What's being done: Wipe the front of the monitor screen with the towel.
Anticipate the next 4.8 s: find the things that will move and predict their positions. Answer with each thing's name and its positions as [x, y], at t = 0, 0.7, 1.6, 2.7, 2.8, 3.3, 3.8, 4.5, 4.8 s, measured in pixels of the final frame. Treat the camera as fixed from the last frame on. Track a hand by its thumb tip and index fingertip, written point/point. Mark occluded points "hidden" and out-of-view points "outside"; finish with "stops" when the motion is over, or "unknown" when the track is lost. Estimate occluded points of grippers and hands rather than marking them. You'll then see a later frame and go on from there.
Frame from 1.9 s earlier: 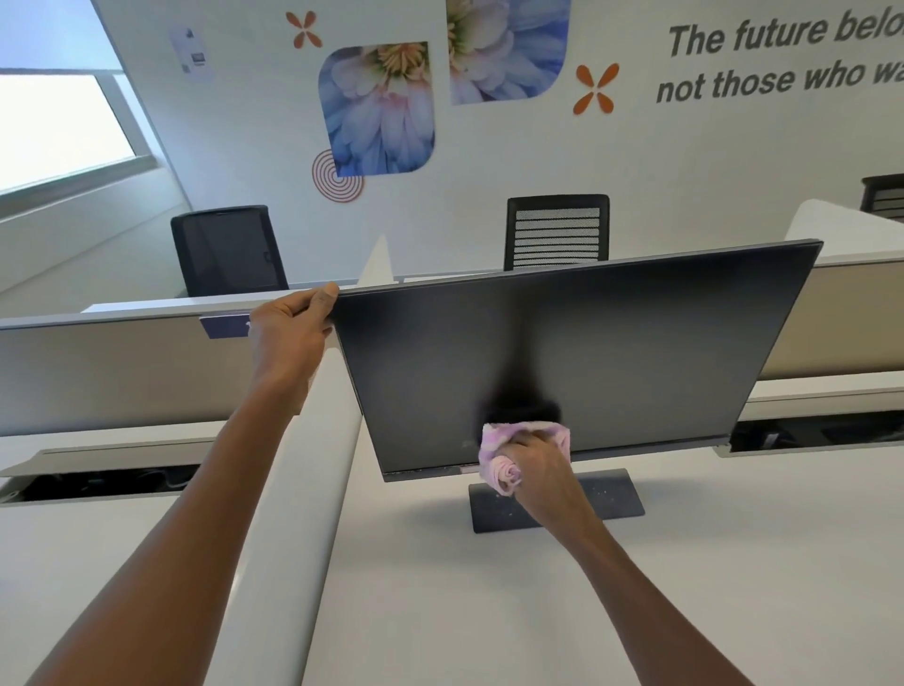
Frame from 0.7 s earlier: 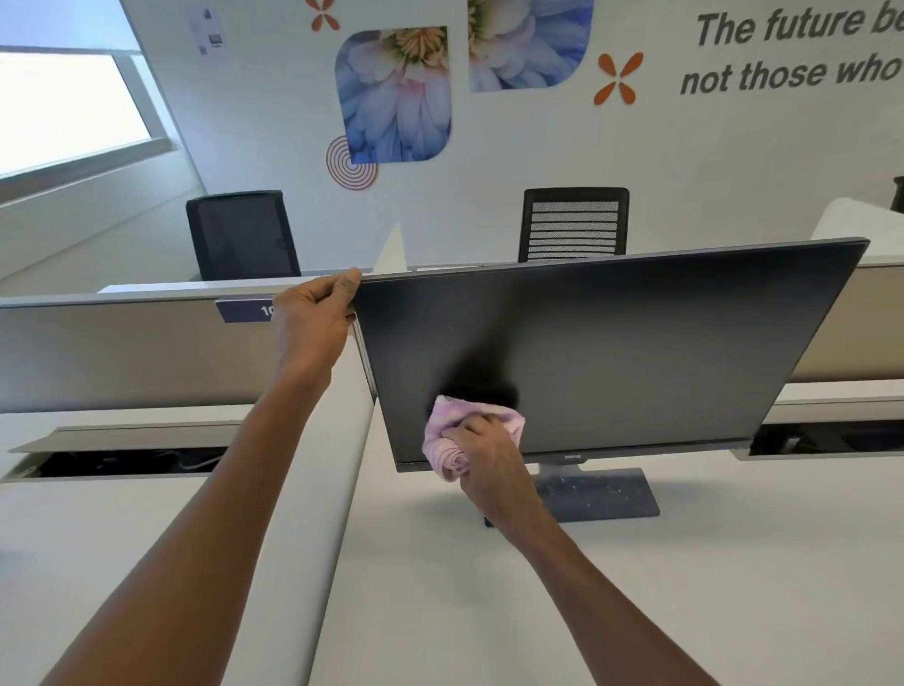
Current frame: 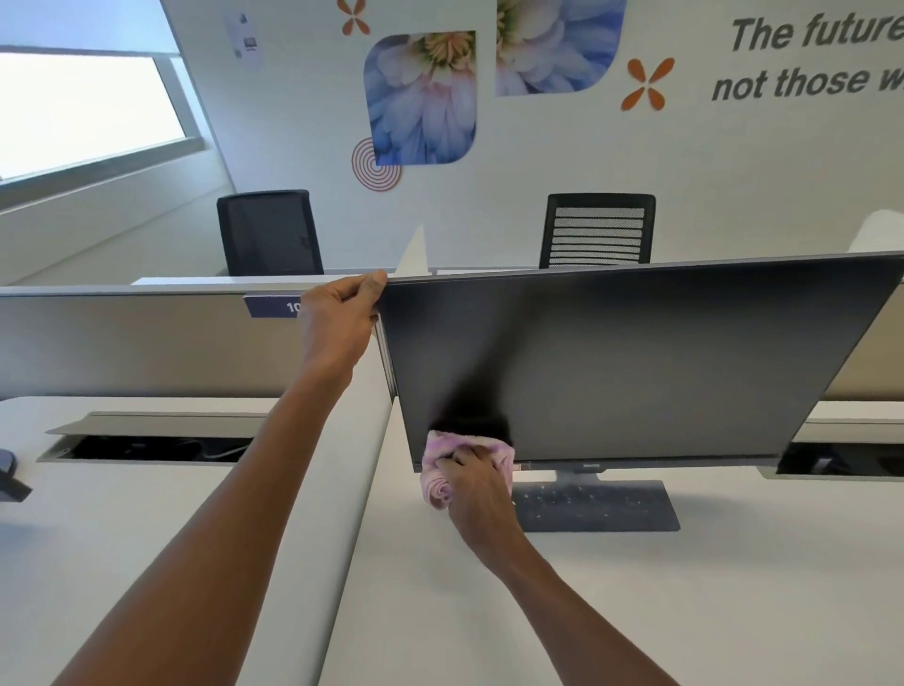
pink and yellow zigzag towel: [460, 460] [469, 471] [476, 478] [402, 487] [402, 474] [400, 450] [390, 454] [338, 308] [381, 307]
left hand: [379, 269]/[381, 273] [380, 270]/[377, 270] [379, 268]/[378, 269] [361, 302]/[378, 324] [358, 328]/[371, 361] [387, 408]/[394, 423] [365, 421]/[377, 434] [319, 267]/[320, 286] [377, 311]/[375, 269]
right hand: [454, 494]/[438, 469] [476, 507]/[455, 488] [485, 498]/[462, 488] [410, 486]/[409, 467] [414, 476]/[412, 456] [386, 492]/[373, 446] [416, 457]/[421, 396] [550, 295]/[571, 260] [550, 298]/[570, 255]

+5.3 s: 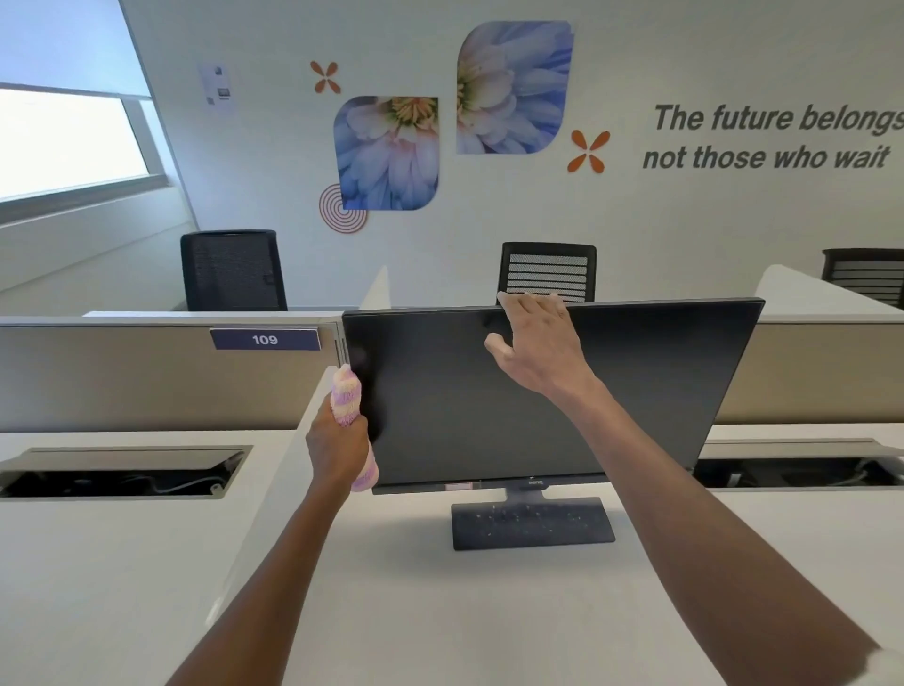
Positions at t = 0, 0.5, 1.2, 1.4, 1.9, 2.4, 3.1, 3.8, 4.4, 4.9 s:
pink and yellow zigzag towel: [352, 420] [344, 351] [369, 490] [375, 496] [459, 508] [517, 526] [541, 532] [685, 545] [670, 510] [534, 521]
left hand: [357, 409]/[345, 400] [351, 359]/[337, 326] [367, 474]/[369, 469] [375, 499]/[369, 478] [459, 511]/[447, 493] [512, 539]/[507, 520] [537, 550]/[530, 513] [614, 406]/[607, 369] [571, 327]/[561, 289] [578, 327]/[564, 288]
right hand: [492, 333]/[503, 295] [495, 336]/[504, 299] [493, 337]/[502, 302] [496, 336]/[503, 298] [496, 340]/[505, 299] [491, 344]/[503, 296] [547, 452]/[575, 404] [683, 540]/[697, 545] [668, 501]/[681, 518] [539, 521]/[535, 524]

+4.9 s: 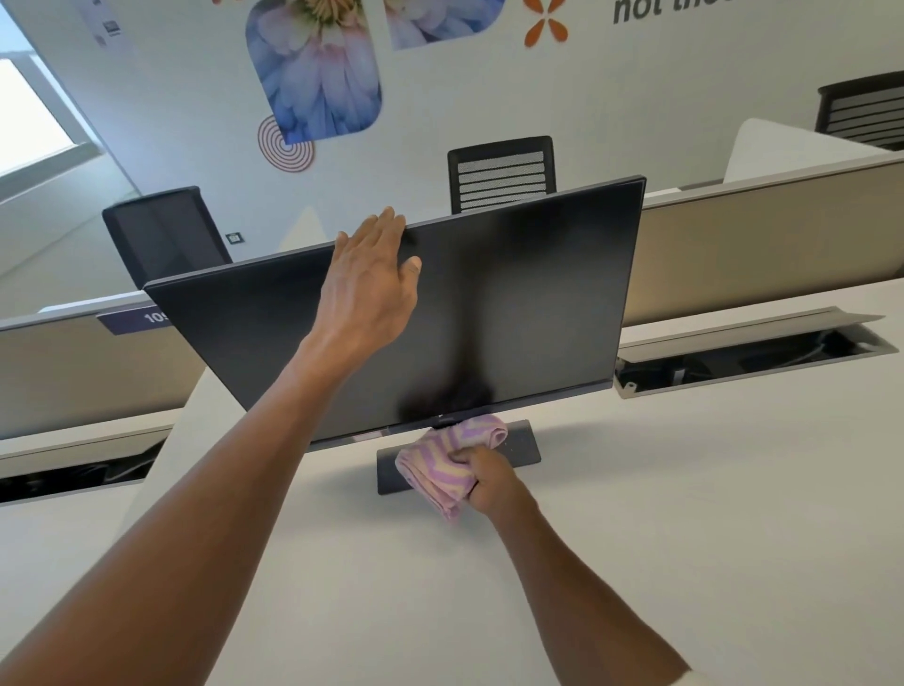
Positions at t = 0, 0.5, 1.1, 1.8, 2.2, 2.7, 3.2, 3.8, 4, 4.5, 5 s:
pink and yellow zigzag towel: [446, 458] [563, 435] [615, 453] [563, 457] [545, 444] [507, 476] [470, 461] [481, 453] [447, 470] [467, 457] [433, 487]
left hand: [411, 254]/[395, 207] [407, 256]/[393, 209] [409, 298]/[391, 238] [385, 529]/[366, 496] [388, 551]/[365, 527] [391, 551]/[366, 529] [393, 551]/[367, 530] [391, 552]/[366, 529] [387, 555]/[366, 529] [384, 555]/[367, 528] [380, 557]/[367, 527]
right hand: [451, 457]/[448, 461] [564, 429]/[571, 436] [610, 434]/[641, 441] [567, 469]/[565, 452] [536, 457]/[544, 433] [504, 487]/[506, 471] [474, 470]/[455, 447] [480, 448]/[476, 431] [434, 481]/[435, 466] [462, 461]/[458, 440] [449, 487]/[435, 469]

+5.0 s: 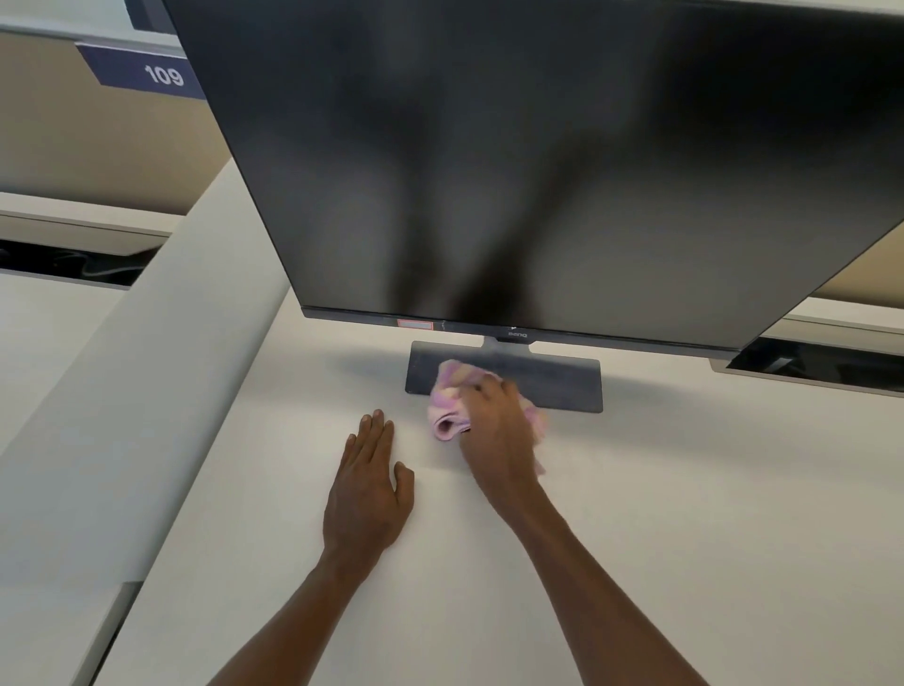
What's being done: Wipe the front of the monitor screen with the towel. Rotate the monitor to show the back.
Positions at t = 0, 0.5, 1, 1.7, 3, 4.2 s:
pink and yellow zigzag towel: [473, 405] [441, 369] [514, 389] [444, 371] [464, 426] [749, 576]
left hand: [397, 463]/[386, 424] [392, 466]/[385, 424] [391, 465]/[385, 424] [392, 466]/[384, 425] [380, 465]/[375, 418] [576, 526]/[560, 481]
right hand: [491, 410]/[481, 385] [421, 368]/[424, 348] [501, 423]/[504, 405] [427, 388]/[413, 374] [434, 431]/[438, 411] [683, 611]/[670, 545]

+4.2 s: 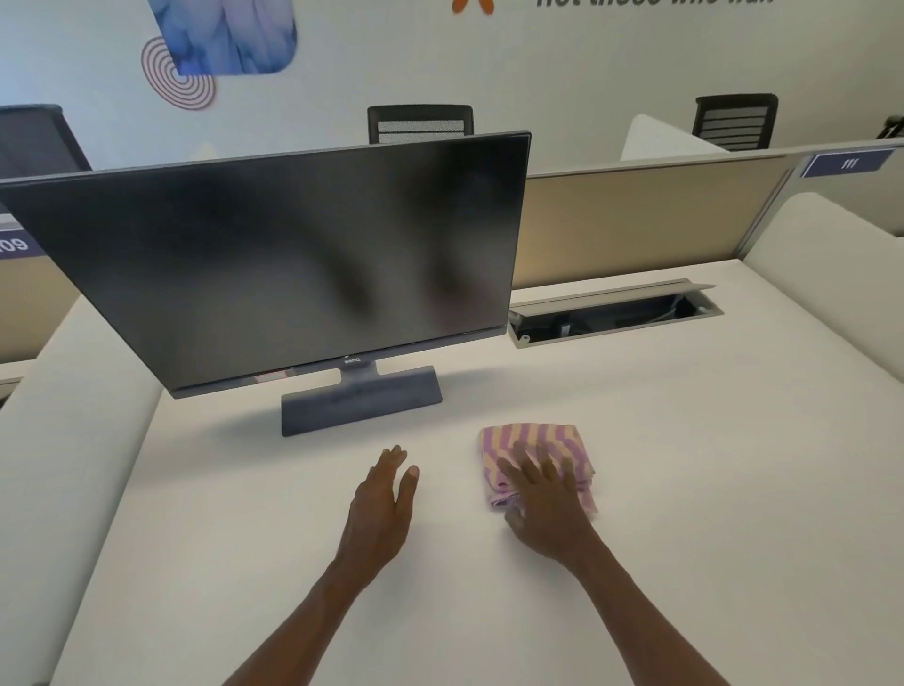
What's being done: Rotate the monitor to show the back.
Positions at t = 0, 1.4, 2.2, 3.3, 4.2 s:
black computer monitor: [318, 266] [318, 266] [318, 266] [381, 288] [375, 309]
pink and yellow zigzag towel: [535, 464] [580, 494] stops
left hand: [411, 472]/[404, 451] [291, 184]/[241, 134] [319, 198]/[269, 158] [337, 177]/[302, 148] [325, 168]/[307, 145]
right hand: [516, 512]/[505, 474] [515, 149]/[517, 123] [540, 137]/[522, 134] [573, 191]/[558, 178] [489, 275]/[490, 240]

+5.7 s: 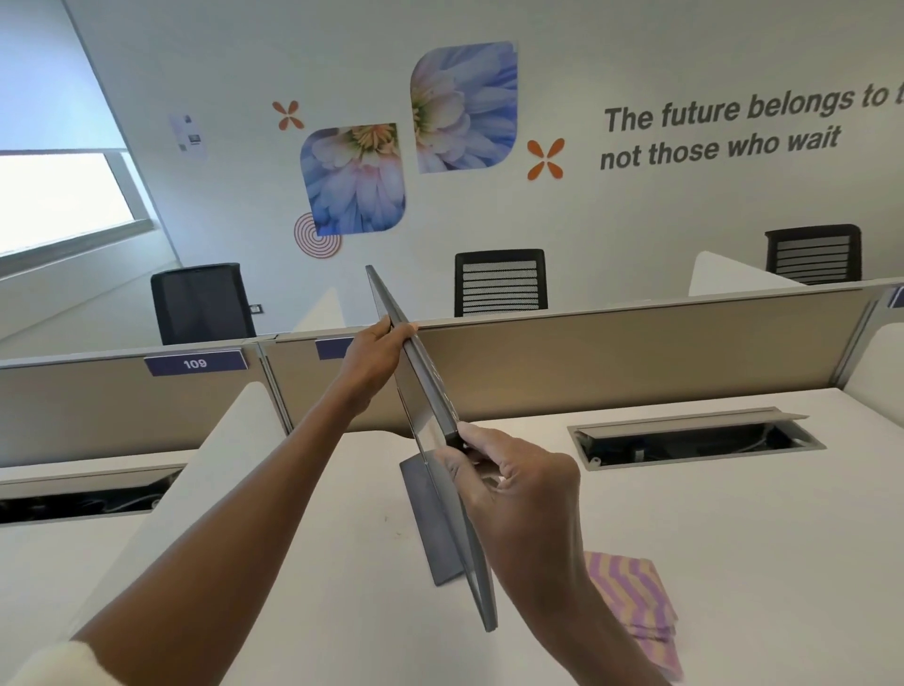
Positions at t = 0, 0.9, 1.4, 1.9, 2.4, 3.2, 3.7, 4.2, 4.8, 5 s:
black computer monitor: [428, 431] [459, 431] [461, 434] [419, 436] [413, 455] [414, 454] [375, 445] [388, 423] [389, 413] [391, 414]
left hand: [412, 322]/[410, 343] [436, 322]/[437, 339] [435, 322]/[434, 342] [415, 331]/[426, 341] [416, 339]/[427, 333] [408, 358]/[414, 343] [351, 365]/[358, 353] [312, 354]/[322, 339] [297, 345]/[307, 330] [294, 344]/[309, 332]
right hand: [443, 443]/[452, 426] [513, 418]/[519, 419] [521, 419]/[525, 424] [368, 471]/[377, 459] [427, 389]/[417, 387] [433, 294]/[423, 299] [447, 295]/[439, 299] [447, 306]/[459, 306] [439, 315]/[472, 314] [444, 317]/[477, 326]

